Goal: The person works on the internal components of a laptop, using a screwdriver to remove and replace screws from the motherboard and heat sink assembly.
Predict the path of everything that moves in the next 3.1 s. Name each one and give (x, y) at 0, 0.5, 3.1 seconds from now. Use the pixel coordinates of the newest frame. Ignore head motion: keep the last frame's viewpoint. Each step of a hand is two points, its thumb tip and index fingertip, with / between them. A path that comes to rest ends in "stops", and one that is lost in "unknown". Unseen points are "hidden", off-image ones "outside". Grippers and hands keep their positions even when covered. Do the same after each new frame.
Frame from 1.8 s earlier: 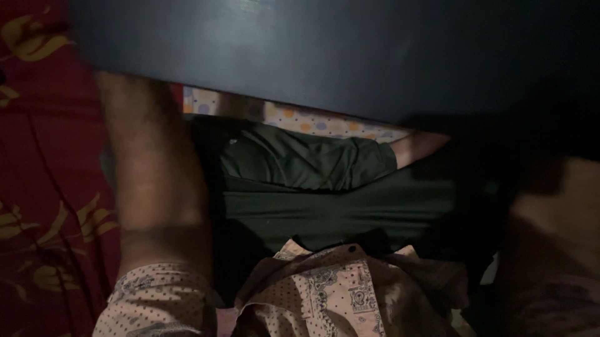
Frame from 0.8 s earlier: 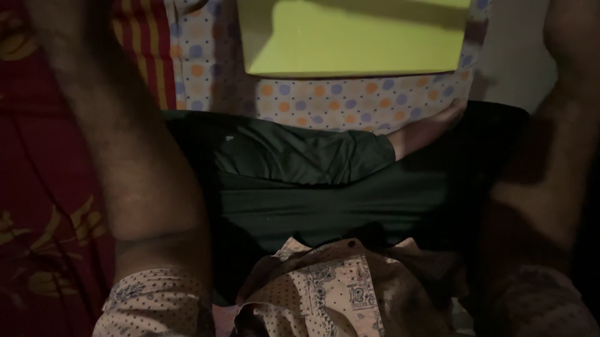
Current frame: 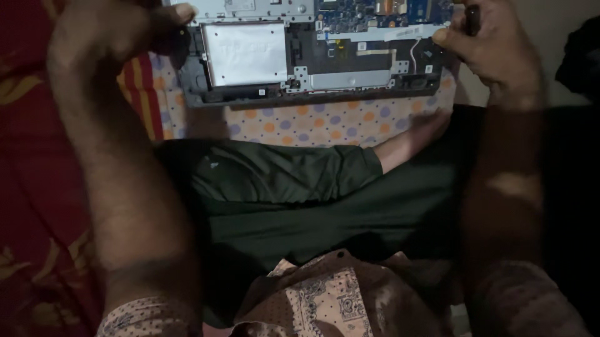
dark-handled screwdriver: (472, 19) hidden (347, 139)
left hand: (178, 5)/(173, 14) outside (189, 3)/(180, 19)
right hand: (435, 35)/(444, 7) (487, 12)/(504, 4) (328, 141)/(329, 137)

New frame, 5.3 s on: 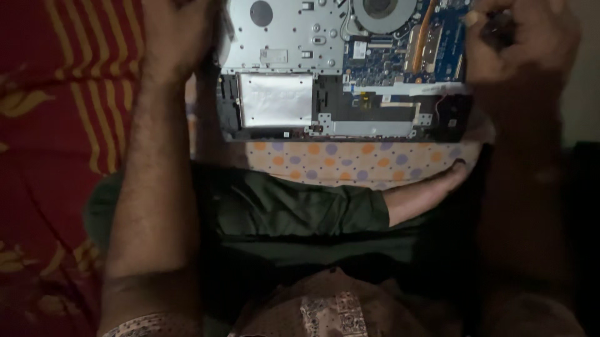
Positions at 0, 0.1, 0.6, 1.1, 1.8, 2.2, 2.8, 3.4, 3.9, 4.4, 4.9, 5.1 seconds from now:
laptop with exposed internals: (342, 58) (342, 50) (371, 26) stops
dark-handled screwdriver: (500, 28) (490, 26) (473, 44) (439, 128) (569, 49) (549, 85) (504, 93) (489, 91) (507, 101) (510, 82) (498, 76) (493, 75)
left hand: outside outside outside (400, 107)/(411, 105) (383, 94)/(385, 97) (389, 98)/(390, 98) (389, 98)/(392, 100) (386, 97)/(390, 92) (420, 94)/(421, 82) (435, 77)/(433, 68) (433, 77)/(433, 58) (434, 76)/(433, 57)
right hand: (480, 23)/(484, 26) (483, 20)/(484, 21) (459, 22)/(462, 22) (413, 112)/(419, 96) (534, 65)/(567, 30) (532, 79)/(591, 58) (477, 95)/(546, 61) (488, 99)/(532, 78) (485, 101)/(556, 96) (493, 78)/(545, 77) (484, 74)/(534, 75) (478, 72)/(530, 75)

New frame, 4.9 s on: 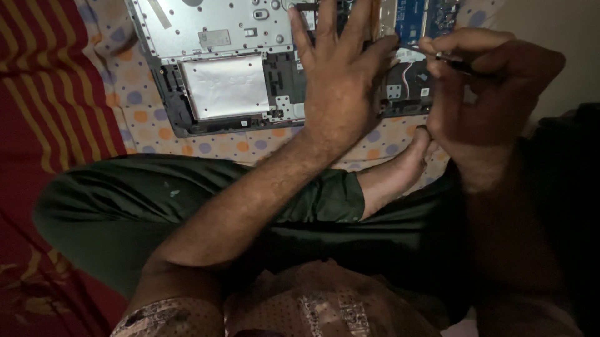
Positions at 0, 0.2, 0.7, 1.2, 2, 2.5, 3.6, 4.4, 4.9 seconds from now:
dark-handled screwdriver: (448, 61) (442, 60) (433, 53) (407, 51) (395, 54) (410, 57) (411, 55) (420, 48) (418, 52)
left hand: (392, 62)/(390, 41) (392, 61)/(390, 40) (390, 58)/(388, 39) (388, 56)/(386, 34) (332, 177)/(329, 163) (331, 174)/(328, 165) (334, 172)/(329, 162) stops
right hand: (436, 58)/(483, 59) (429, 57)/(478, 59) (437, 47)/(459, 47) (418, 59)/(420, 64) (406, 65)/(420, 22) (417, 54)/(429, 4) (438, 54)/(438, 11) (436, 43)/outside (429, 34)/outside

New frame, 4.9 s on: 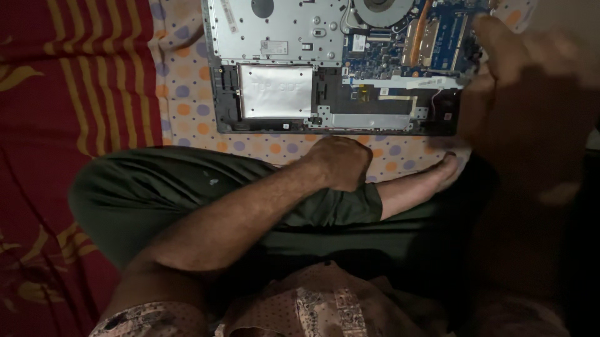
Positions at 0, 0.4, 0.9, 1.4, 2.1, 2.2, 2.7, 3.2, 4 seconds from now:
dark-handled screwdriver: (469, 75) (478, 74) (483, 73) (483, 71) (480, 73) hidden hidden hidden hidden
right hand: (485, 60)/(493, 22) (486, 62)/(500, 25) (463, 81)/(488, 32) (482, 69)/(502, 35) (481, 65)/(493, 29) (487, 70)/(490, 30) (487, 80)/(488, 52) (477, 75)/(478, 48) (428, 218)/(404, 208)

